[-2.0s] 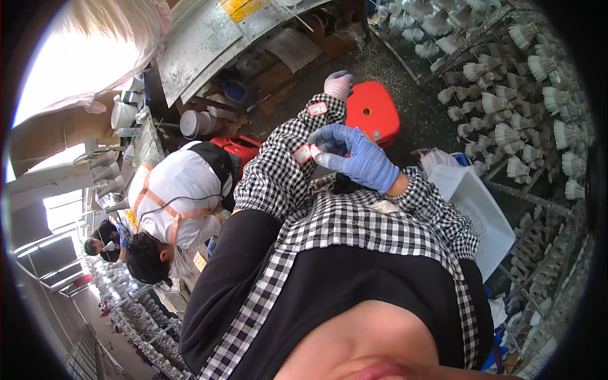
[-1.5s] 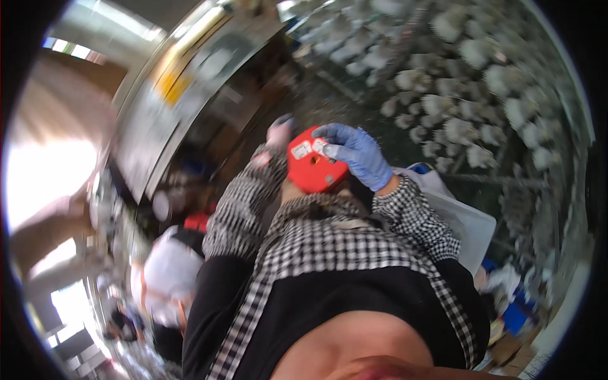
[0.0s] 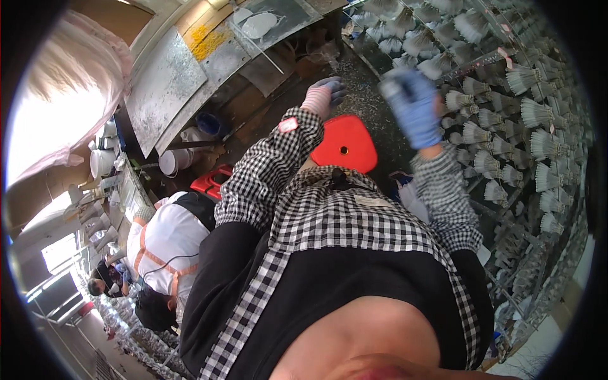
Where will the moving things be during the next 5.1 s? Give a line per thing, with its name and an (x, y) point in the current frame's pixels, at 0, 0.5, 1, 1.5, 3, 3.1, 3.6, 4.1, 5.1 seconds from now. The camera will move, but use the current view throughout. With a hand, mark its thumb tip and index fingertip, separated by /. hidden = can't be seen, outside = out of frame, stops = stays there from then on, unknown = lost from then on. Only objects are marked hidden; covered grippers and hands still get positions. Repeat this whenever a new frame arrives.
small red-and-white label: (288, 124) (329, 124) (482, 64) (501, 19) hidden hidden hidden hidden hidden
large bundle of thin wire brushes: hidden hidden hidden hidden (447, 253) (447, 253) (435, 240) (433, 229) (430, 230)
left hand: (337, 84)/(340, 80) (374, 98)/(372, 93) (293, 136)/(295, 134) (268, 173)/(268, 168) (405, 261)/(405, 258) (409, 269)/(408, 265) (405, 255)/(401, 248) (382, 244)/(394, 232) (411, 241)/(405, 233)
right hand: (395, 84)/(397, 77) (333, 131)/(340, 123) (483, 65)/(487, 68) (499, 20)/(501, 17) (426, 281)/(429, 280) (432, 279)/(434, 278) (424, 264)/(422, 264) (459, 242)/(459, 235) (447, 253)/(439, 249)

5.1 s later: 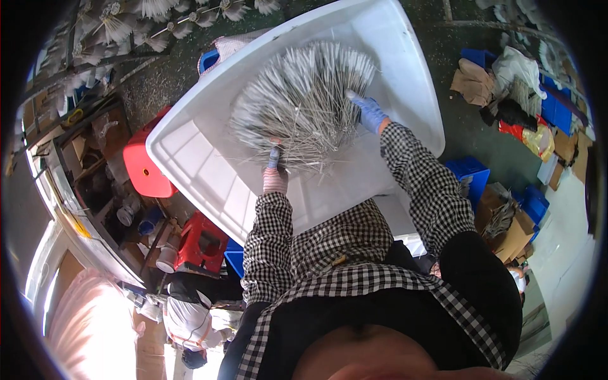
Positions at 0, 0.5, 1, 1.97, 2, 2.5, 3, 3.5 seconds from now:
large bundle of thin wire brushes: (302, 104) (292, 119) (284, 124) (270, 154) (266, 155) (258, 155) (230, 175) (132, 220)
left hand: (286, 149)/(285, 144) (256, 159)/(273, 145) (248, 158)/(271, 143) (261, 187)/(277, 172) (260, 189)/(277, 173) (228, 216)/(237, 184) (206, 257)/(207, 211) (148, 293)/(139, 260)
right hand: (357, 94)/(361, 96) (348, 106)/(343, 110) (345, 109)/(334, 117) (339, 141)/(327, 142) (339, 143)/(327, 143) (381, 135)/(353, 127) (369, 154)/(340, 145) (176, 182)/(179, 160)

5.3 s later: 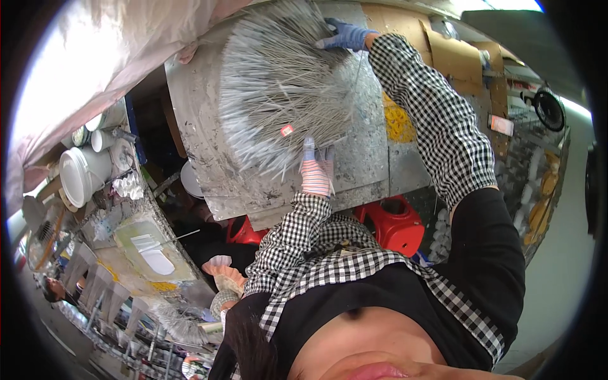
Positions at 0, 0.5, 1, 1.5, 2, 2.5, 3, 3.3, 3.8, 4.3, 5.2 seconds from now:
large bundle of thin wire brushes: (283, 85) (296, 108) (312, 119) (312, 119) (312, 119) (312, 119) (312, 119) (312, 119) hidden hidden hidden
left hand: (307, 139)/(312, 132) (293, 156)/(294, 156) (284, 151)/(276, 144) (314, 170)/(306, 165) (353, 193)/(351, 193) (384, 221)/(383, 219) (386, 258)/(383, 258) (396, 270)/(394, 268) (411, 260)/(410, 258) (411, 250)/(408, 248) (387, 237)/(386, 234)
right hand: (318, 46)/(328, 19) (428, 73)/(422, 62) (387, 237)/(386, 233) (359, 256)/(359, 252) (356, 259)/(355, 256) (343, 284)/(340, 280) (336, 293)/(331, 289) (335, 293)/(331, 290) (363, 290)/(357, 287) (396, 281)/(393, 280) (403, 248)/(401, 247)

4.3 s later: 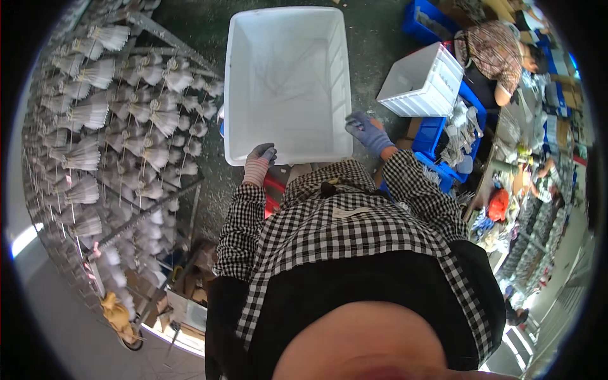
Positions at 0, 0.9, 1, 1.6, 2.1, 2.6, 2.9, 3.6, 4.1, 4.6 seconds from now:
small bunch of thin wire brushes: (290, 76) (290, 76) (290, 76) (290, 76) (290, 76) (253, 150) (268, 159) (300, 135) (293, 162) (267, 164)
left hand: (273, 152)/(274, 148) (290, 145)/(287, 152) (288, 147)/(285, 151) (268, 155)/(272, 156) (263, 131)/(259, 130) (245, 149)/(251, 145) (263, 159)/(268, 156) (299, 137)/(303, 139) (285, 159)/(286, 160) (260, 158)/(265, 159)
right hand: (350, 131)/(351, 125) (284, 80)/(285, 75) (280, 73)/(285, 69) (248, 80)/(260, 76) (261, 93)/(266, 89) (264, 122)/(256, 120) (243, 113)/(231, 117) (297, 130)/(296, 127) (285, 108)/(281, 107) (318, 115)/(309, 103)

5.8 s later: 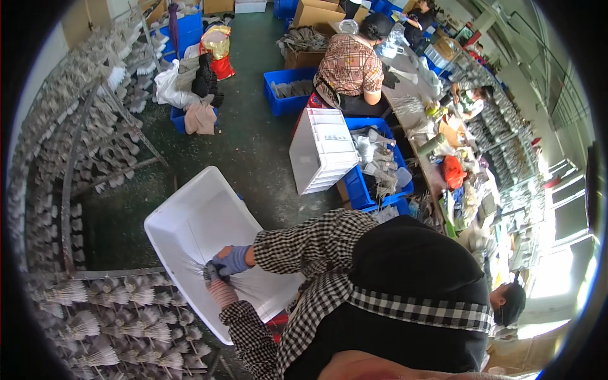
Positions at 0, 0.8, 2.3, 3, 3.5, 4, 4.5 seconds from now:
small bunch of thin wire brushes: (217, 273) (198, 254) (219, 282) (234, 271) (228, 269) (232, 272) (223, 275)
left hand: (209, 265)/(210, 262) (194, 258)/(197, 248) (205, 287)/(208, 273) (234, 275)/(246, 265) (231, 269)/(241, 260) (239, 269)/(249, 263) (240, 275)/(246, 271)
right hand: (224, 276)/(216, 266) (216, 222)/(212, 219) (245, 241)/(235, 239) (181, 206)/(181, 202) (186, 222)/(173, 217) (208, 237)/(202, 235) (212, 247)/(203, 238)

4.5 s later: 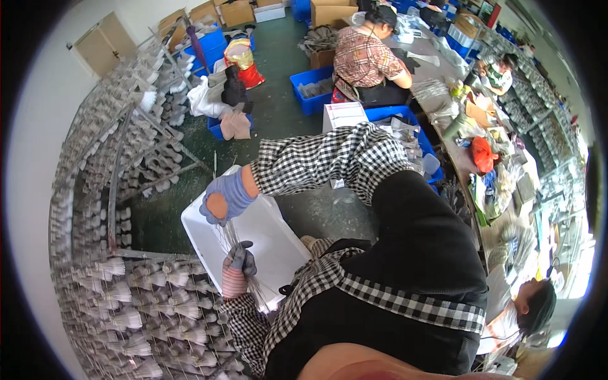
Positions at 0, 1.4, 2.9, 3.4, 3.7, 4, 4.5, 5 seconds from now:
small bunch of thin wire brushes: (237, 252) (219, 256) (217, 270) (223, 276) (228, 276) (226, 271) (223, 268) (223, 267)
left hand: (243, 248)/(252, 245) (205, 244)/(213, 237) (206, 262)/(202, 257) (205, 273)/(207, 271) (213, 268)/(215, 266) (213, 261)/(220, 257) (212, 259)/(221, 249) (212, 257)/(217, 247)
right hand: (221, 222)/(215, 214) (240, 223)/(246, 235) (257, 274)/(262, 268) (265, 266)/(271, 266) (278, 248)/(278, 245) (273, 214)/(270, 211) (206, 185)/(209, 183) (219, 229)/(228, 237)

